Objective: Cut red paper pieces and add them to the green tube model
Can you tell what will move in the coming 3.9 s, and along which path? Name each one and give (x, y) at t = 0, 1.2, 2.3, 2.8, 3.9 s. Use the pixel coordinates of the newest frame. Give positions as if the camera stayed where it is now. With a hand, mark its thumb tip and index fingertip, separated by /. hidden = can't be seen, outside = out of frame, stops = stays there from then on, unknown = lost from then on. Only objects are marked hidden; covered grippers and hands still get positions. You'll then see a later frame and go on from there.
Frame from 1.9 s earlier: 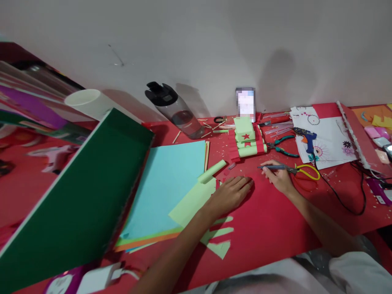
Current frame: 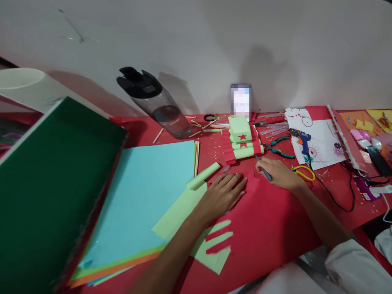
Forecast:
left hand: (243, 190)/(248, 181) (252, 194)/(252, 180) (251, 194)/(252, 181) (251, 194)/(253, 181) (249, 191)/(250, 181)
right hand: (266, 172)/(258, 175) (256, 174)/(257, 175) stops

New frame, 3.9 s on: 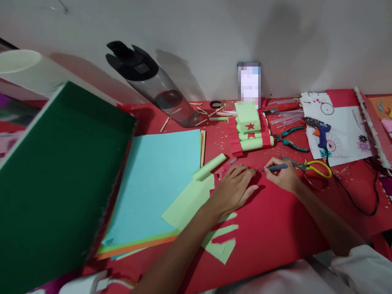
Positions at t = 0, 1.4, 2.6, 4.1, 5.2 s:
left hand: (257, 186)/(258, 175) (251, 180)/(255, 176) (252, 179)/(253, 178) (260, 187)/(257, 177) (272, 193)/(260, 174)
right hand: (266, 171)/(266, 172) (264, 173)/(264, 174) (263, 173)/(261, 174) (264, 168)/(260, 170) (262, 165)/(263, 165)

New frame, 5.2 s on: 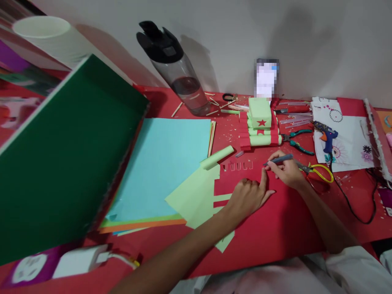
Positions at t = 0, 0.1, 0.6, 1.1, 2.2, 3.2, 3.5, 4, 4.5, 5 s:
dark blue pen: (279, 160) (275, 158) (270, 158) (270, 158) (271, 158) (274, 155) stops

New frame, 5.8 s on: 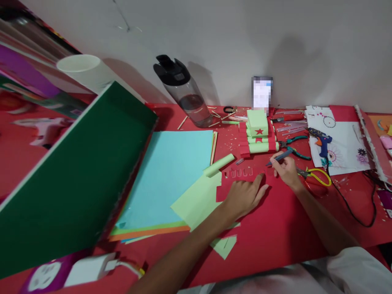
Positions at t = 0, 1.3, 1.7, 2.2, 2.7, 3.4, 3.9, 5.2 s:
dark blue pen: (281, 158) (269, 166) (266, 170) (259, 170) (248, 165) (242, 162) (236, 163) hidden
small translucent pen cap: (239, 161) (247, 169) hidden hidden hidden hidden hidden hidden
left hand: (266, 186)/(261, 176) (245, 170)/(242, 172) (251, 174)/(253, 169) (248, 174)/(251, 173) (240, 170)/(241, 166) (243, 171)/(245, 169) (258, 176)/(260, 175) (241, 169)/(245, 172)
right hand: (270, 158)/(271, 161) (266, 167)/(265, 165) (262, 174)/(259, 170) (262, 172)/(260, 169) (265, 167)/(261, 164) (268, 165)/(264, 163) stops

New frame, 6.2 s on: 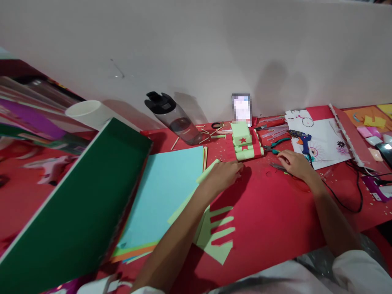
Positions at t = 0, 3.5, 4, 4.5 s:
red paper sheet with cutouts: (261, 212) (267, 149) (272, 154) (226, 120)
scissors with yellow and red handles: (291, 170) (315, 148) (318, 148) (308, 147)
right hand: (281, 159)/(277, 159) (298, 148)/(304, 143) (300, 148)/(307, 143) (306, 147)/(298, 143)

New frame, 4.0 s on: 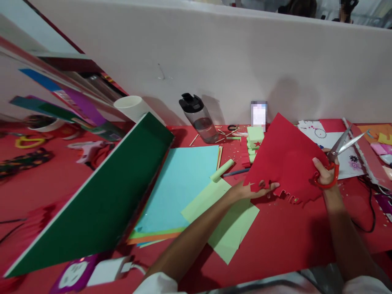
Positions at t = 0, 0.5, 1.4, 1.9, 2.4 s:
red paper sheet with cutouts: (285, 160) (247, 124) (231, 127) (228, 129) (243, 140)
scissors with yellow and red handles: (331, 159) (321, 157) (280, 177) (272, 179) (270, 175)
left hand: (272, 181)/(271, 185) (259, 151)/(255, 166) (254, 148)/(251, 159) (251, 145)/(253, 155) (259, 152)/(259, 162)
right hand: (313, 158)/(319, 153) (319, 157)/(311, 152) (273, 184)/(272, 179) (262, 179)/(263, 179) (262, 172)/(259, 172)

